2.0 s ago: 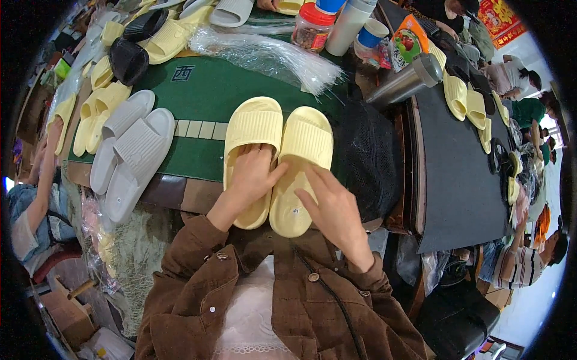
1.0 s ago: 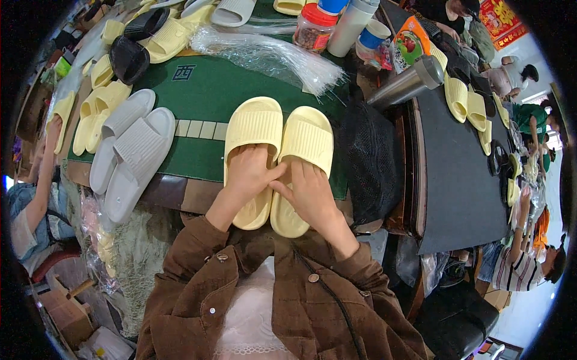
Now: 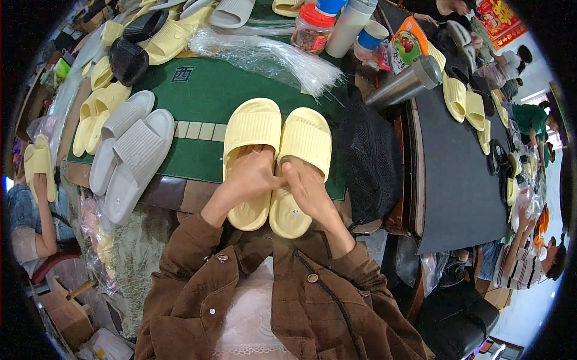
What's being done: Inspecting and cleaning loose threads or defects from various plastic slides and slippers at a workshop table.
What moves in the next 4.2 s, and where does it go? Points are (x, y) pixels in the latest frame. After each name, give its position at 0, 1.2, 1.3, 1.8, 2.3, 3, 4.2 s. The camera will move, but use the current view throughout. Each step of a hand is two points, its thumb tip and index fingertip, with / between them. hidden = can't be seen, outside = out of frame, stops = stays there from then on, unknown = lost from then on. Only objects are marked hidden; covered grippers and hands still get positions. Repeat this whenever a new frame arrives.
thin clear plastic tie: hidden hidden hidden hidden (281, 100) (260, 111) (258, 111)
left hand: (285, 176)/(270, 156) (286, 160)/(269, 159) (287, 159)/(271, 157) (287, 160)/(270, 156) stops
right hand: (286, 163)/(288, 173) (300, 118)/(303, 119) (297, 118)/(298, 117) (296, 112)/(293, 106) (286, 99)/(282, 89) (269, 115)/(270, 111) (267, 114)/(268, 110)

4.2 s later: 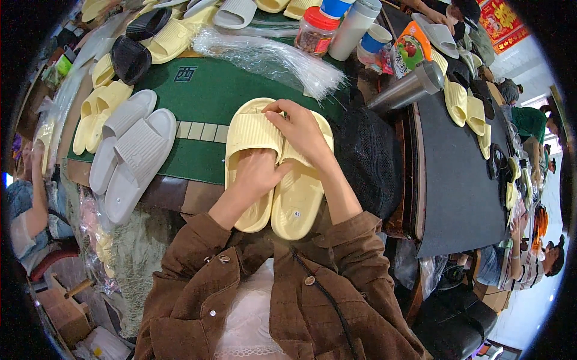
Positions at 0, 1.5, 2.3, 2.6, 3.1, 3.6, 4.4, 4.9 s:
thin clear plastic tie: (261, 112) hidden hidden hidden hidden hidden hidden (275, 104)
left hand: (290, 166)/(270, 159) (260, 137)/(272, 125) (260, 130)/(268, 119) (257, 152)/(265, 139) (264, 146)/(264, 144) (258, 150)/(262, 142) (258, 133)/(265, 117) (245, 147)/(257, 136)
right hand: (270, 116)/(271, 112) (278, 104)/(281, 112) (272, 103)/(266, 107) (276, 101)/(271, 106) (271, 104)/(276, 119) (271, 105)/(274, 119) (272, 104)/(271, 108) (277, 104)/(276, 106)

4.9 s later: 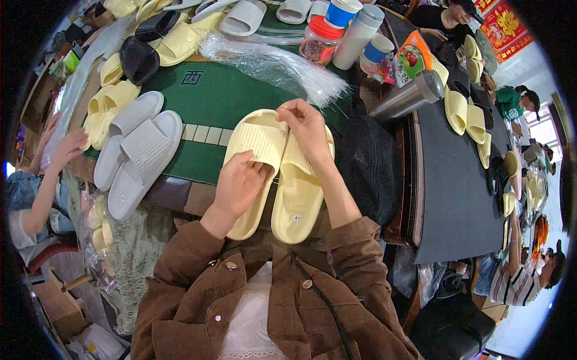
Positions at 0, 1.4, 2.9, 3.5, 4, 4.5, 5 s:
pale yellow slide slipper: (439, 70) (439, 70) (439, 70) (439, 70) (439, 70) (439, 70) (443, 119)
pale yellow slide slipper: (456, 111) (456, 111) (456, 111) (456, 111) (456, 111) (455, 110) (451, 165)
thin clear plastic tie: (279, 111) (287, 104) (293, 105) hidden hidden hidden hidden
thin clear plastic tie: hidden hidden hidden hidden (386, 126) (392, 161) (395, 191)
left hand: (248, 151)/(260, 141) (280, 108)/(284, 109) (281, 112)/(285, 112) (293, 129)/(295, 106) (289, 130)/(291, 124) stops
right hand: (280, 111)/(280, 112) (297, 104)/(288, 98) (305, 100)/(299, 94) (313, 98)/(292, 92) (487, 169)/(467, 156) (453, 130)/(453, 127) (428, 189)/(434, 184)

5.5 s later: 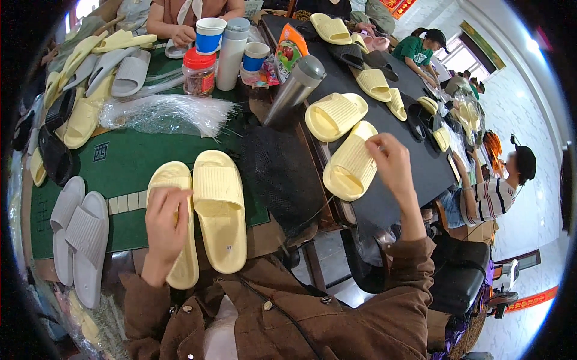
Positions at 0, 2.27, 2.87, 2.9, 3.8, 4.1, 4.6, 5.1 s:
pale yellow slide slipper: (174, 219) (55, 224) stops
pale yellow slide slipper: (336, 115) (336, 156) (217, 214) (207, 210) (145, 214) (167, 211) (170, 209) (171, 214)
pale yellow slide slipper: (352, 160) (355, 131) (266, 165) (257, 163) (204, 208) (208, 197) stops
thin clear plastic tie: (323, 207) hidden hidden hidden (161, 165) (195, 154) (383, 120) hidden
left hand: (183, 202)/(186, 193) (126, 217)/(123, 202) (226, 247)/(216, 210) (218, 245)/(211, 211) (127, 223)/(117, 195) (158, 217)/(140, 195) (157, 215)/(139, 193) (157, 221)/(144, 199)
right hand: (369, 146)/(369, 142) (354, 148)/(362, 136) (261, 191)/(265, 175) (247, 193)/(253, 178) (225, 217)/(213, 202) (227, 208)/(214, 193) (393, 137)/(386, 95) (216, 181)/(207, 172)

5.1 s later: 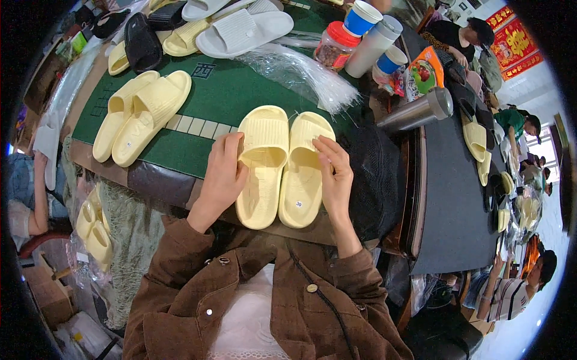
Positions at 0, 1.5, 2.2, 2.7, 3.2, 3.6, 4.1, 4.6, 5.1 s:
pale yellow slide slipper: (306, 167) (309, 170) (309, 170) (308, 169) (307, 169) (308, 169) (309, 171) (304, 184) (303, 184)
thin clear plastic tie: hidden (387, 171) (341, 161) (295, 114) (297, 107) (295, 106) (299, 106) (293, 117) (294, 117)
left hand: (242, 162)/(240, 136) (277, 202)/(281, 197) (234, 168)/(252, 186) (262, 179)/(257, 163) (264, 195)/(247, 153) (287, 192)/(267, 146) (290, 161)/(283, 148) (286, 171)/(278, 166) (293, 171)/(281, 163)
right hand: (321, 156)/(316, 143) (372, 173)/(367, 157) (342, 179)/(338, 169) (308, 183)/(312, 169) (295, 168)/(300, 158) (297, 162)/(300, 157) (296, 158)/(296, 162) (282, 197)/(290, 176) (330, 146)/(332, 135)

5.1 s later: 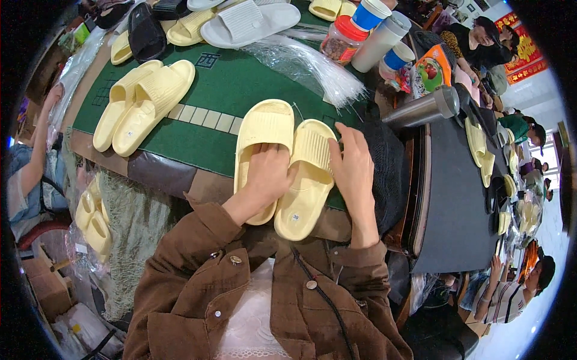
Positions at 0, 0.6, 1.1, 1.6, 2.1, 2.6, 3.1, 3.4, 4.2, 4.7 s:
left hand: (295, 163)/(283, 154) (296, 164)/(281, 154) (294, 164)/(280, 153) (294, 167)/(280, 152) (294, 105)/(299, 96) (298, 106)/(298, 107) (292, 102)/(292, 104) (294, 109)/(296, 106) (298, 112)/(298, 110) (294, 111)/(298, 93)
right hand: (334, 138)/(336, 128) (302, 110)/(299, 106) (287, 111)/(280, 112) (303, 99)/(299, 100) (305, 101)/(308, 102) (309, 102)/(309, 99) (301, 106)/(295, 94) (299, 107)/(291, 93) (303, 104)/(299, 90) (331, 104)/(309, 118)

